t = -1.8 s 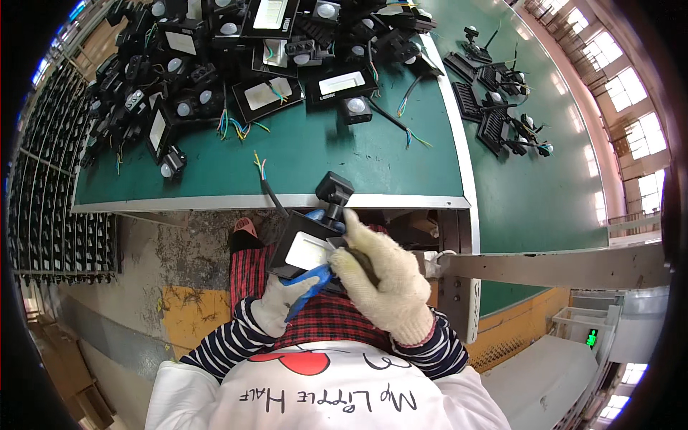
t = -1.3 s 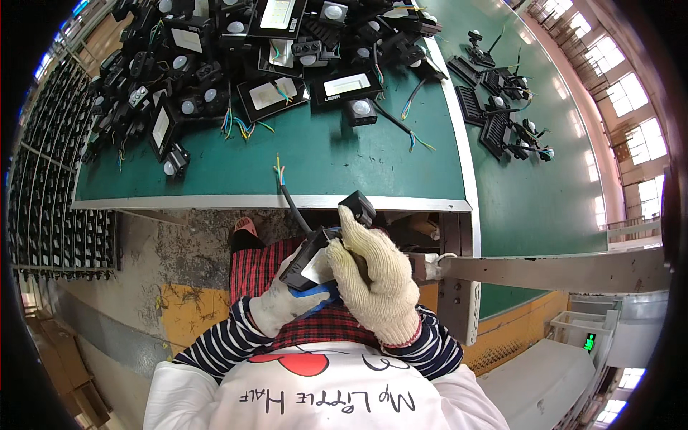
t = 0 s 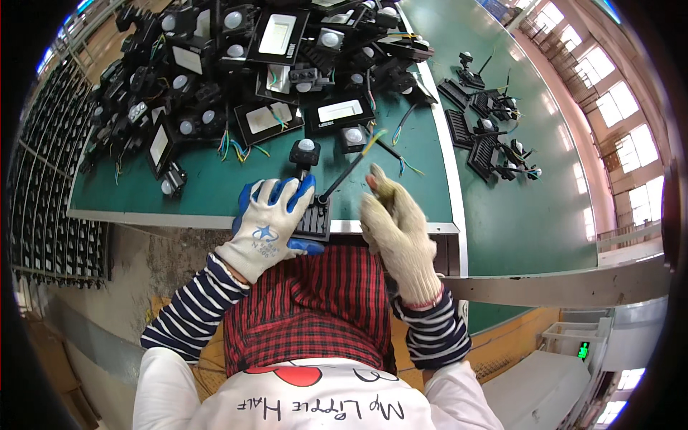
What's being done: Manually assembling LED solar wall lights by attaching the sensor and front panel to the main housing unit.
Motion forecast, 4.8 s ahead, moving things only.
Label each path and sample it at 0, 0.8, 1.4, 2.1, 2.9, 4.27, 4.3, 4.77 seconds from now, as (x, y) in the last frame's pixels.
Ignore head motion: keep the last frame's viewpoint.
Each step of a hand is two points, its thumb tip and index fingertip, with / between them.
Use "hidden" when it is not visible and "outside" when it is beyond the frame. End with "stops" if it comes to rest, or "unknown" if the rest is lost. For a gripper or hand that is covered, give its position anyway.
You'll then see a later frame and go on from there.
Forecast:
black sensor floodlight with cable: (301, 218) (311, 200) (319, 198) (313, 210) (451, 204) hidden hidden hidden
left hand: (308, 248)/(307, 186) (308, 218)/(303, 163) (322, 195)/(317, 169) (298, 204)/(279, 166) outside/(340, 118) (277, 357)/(279, 359) (280, 340)/(284, 343) (262, 346)/(270, 345)
right hand: (366, 198)/(368, 184) (318, 168)/(318, 141) (332, 154)/(329, 151) (330, 224)/(340, 206) (465, 221)/(464, 221) (448, 177)/(461, 169) (450, 177)/(461, 170) (462, 191)/(476, 186)

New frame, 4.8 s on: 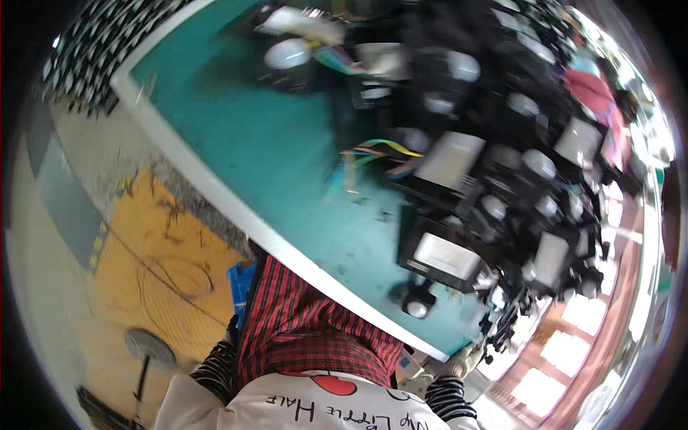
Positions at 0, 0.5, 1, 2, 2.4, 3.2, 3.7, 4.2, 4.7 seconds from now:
black sensor floodlight with cable: (301, 24) (301, 24) (334, 77) (338, 254) (342, 271) (310, 290) (331, 266) (290, 273) (314, 243)
small metal scraper blade: hidden hidden hidden (431, 359) (441, 369) (442, 373) (443, 375) (434, 385) (437, 364)
left hand: (234, 297)/(239, 297) (215, 255)/(214, 247) (397, 228)/(443, 165) (394, 357)/(402, 332) (399, 372)/(412, 342) (393, 389)/(405, 365) (381, 376)/(407, 360) (416, 378)/(425, 360) (355, 355)/(367, 327)
right hand: (475, 344)/(481, 343) (468, 342)/(482, 341) (469, 344)/(481, 341) (422, 365)/(435, 360) (434, 375)/(448, 370) (412, 395)/(439, 372) (440, 379)/(430, 374) (428, 395)/(415, 383) (435, 372)/(441, 358)

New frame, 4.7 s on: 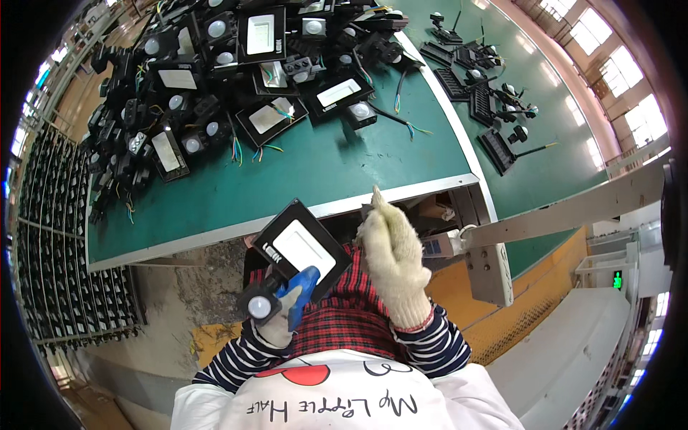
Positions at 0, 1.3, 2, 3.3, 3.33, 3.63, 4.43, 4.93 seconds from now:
black sensor floodlight with cable: (303, 253) (323, 255) (311, 255) (312, 252) (313, 254) (316, 251) (310, 257) (297, 236)
small metal scraper blade: (367, 212) (336, 231) (356, 220) (332, 217) (333, 221) (345, 212) (376, 188) hidden
left hand: (300, 289)/(295, 258) (321, 289)/(313, 259) (295, 268)/(308, 262) (295, 279)/(311, 264) (296, 278)/(311, 264) (296, 272)/(314, 262) (299, 297)/(307, 274) (336, 266)/(322, 233)
right hand: (368, 221)/(371, 201) (335, 245)/(344, 218) (348, 226)/(347, 204) (336, 236)/(339, 217) (336, 237)/(340, 219) (358, 209)/(356, 209) (355, 207)/(347, 204) (303, 235)/(316, 209)

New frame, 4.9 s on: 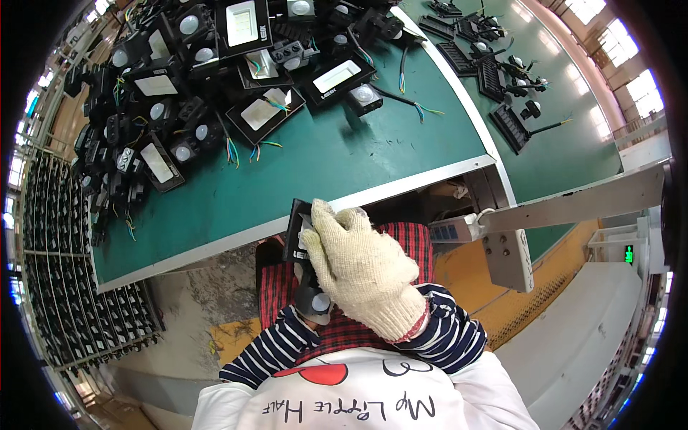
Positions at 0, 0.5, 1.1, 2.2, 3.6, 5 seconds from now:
black sensor floodlight with cable: (306, 234) (301, 242) (308, 232) (347, 275) (311, 234) (314, 235)
small metal scraper blade: hidden hidden hidden (355, 247) hidden (366, 215)
left hand: (350, 263)/(333, 228) (357, 265)/(340, 232) (333, 271)/(319, 239) (336, 303)/(337, 266) (294, 242)/(324, 245) (290, 187)/(295, 149)
right hand: (313, 239)/(324, 208) (302, 240)/(320, 211) (325, 226)/(333, 200) (363, 262)/(355, 226) (353, 289)/(333, 253) (346, 219)/(342, 228)

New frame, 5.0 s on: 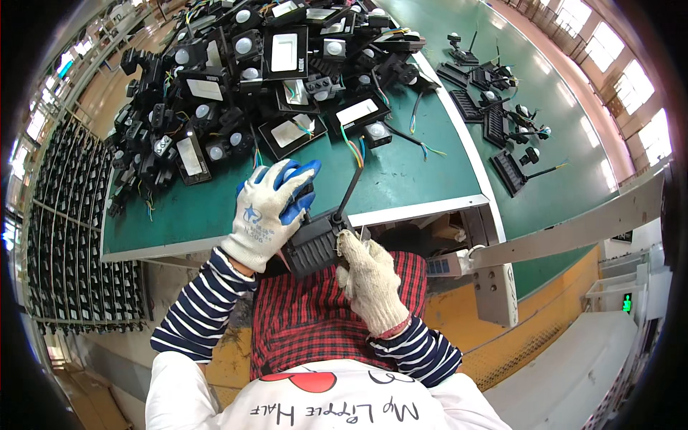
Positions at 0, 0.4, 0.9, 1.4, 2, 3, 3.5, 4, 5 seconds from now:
black sensor floodlight with cable: (509, 172) (509, 172) (509, 172) (509, 172) (509, 172) (509, 172) (510, 169) (524, 151) (524, 151)
black sensor floodlight with cable: (317, 244) (309, 224) (321, 202) (321, 201) (316, 202) (323, 196) (318, 203) (316, 206) (510, 170)
small metal scraper blade: (364, 234) (346, 237) (372, 222) (357, 188) (334, 140) hidden hidden hidden (440, 268)
left hand: (303, 200)/(312, 167) (309, 184)/(328, 157) (325, 165)/(330, 154) (324, 171)/(331, 154) (311, 169)/(315, 147) (321, 215)/(302, 164) (310, 230)/(299, 177) (310, 236)/(297, 181) (428, 126)/(427, 102)
right hand: (347, 235)/(342, 243) (324, 232)/(324, 237) (351, 231)/(358, 219) (358, 207)/(359, 190) (321, 137)/(324, 141) (442, 162)/(452, 151) (498, 176)/(511, 187) (480, 125)/(480, 130) (425, 265)/(417, 256)

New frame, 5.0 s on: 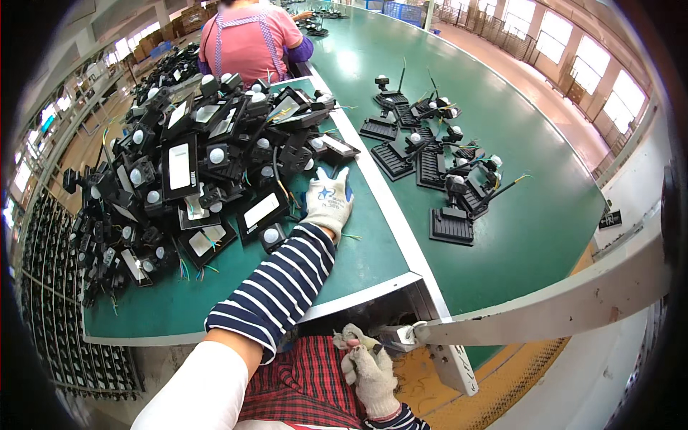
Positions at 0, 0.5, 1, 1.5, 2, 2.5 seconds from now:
black sensor floodlight with cable: (338, 149) (360, 171) (343, 316) (259, 340) stops
small metal scraper blade: (376, 348) (394, 327) (341, 333) (289, 335) (273, 324) (268, 320)
left hand: (351, 196)/(347, 170) (355, 194)/(357, 198) (312, 364)/(323, 332) (265, 361)/(280, 352) (276, 367)/(284, 352) (269, 369)/(273, 343)
right hand: (357, 348)/(351, 338) (377, 324)/(367, 314) (365, 314)/(353, 311) (292, 342)/(298, 326) (272, 334)/(280, 321) (268, 330)/(275, 310)

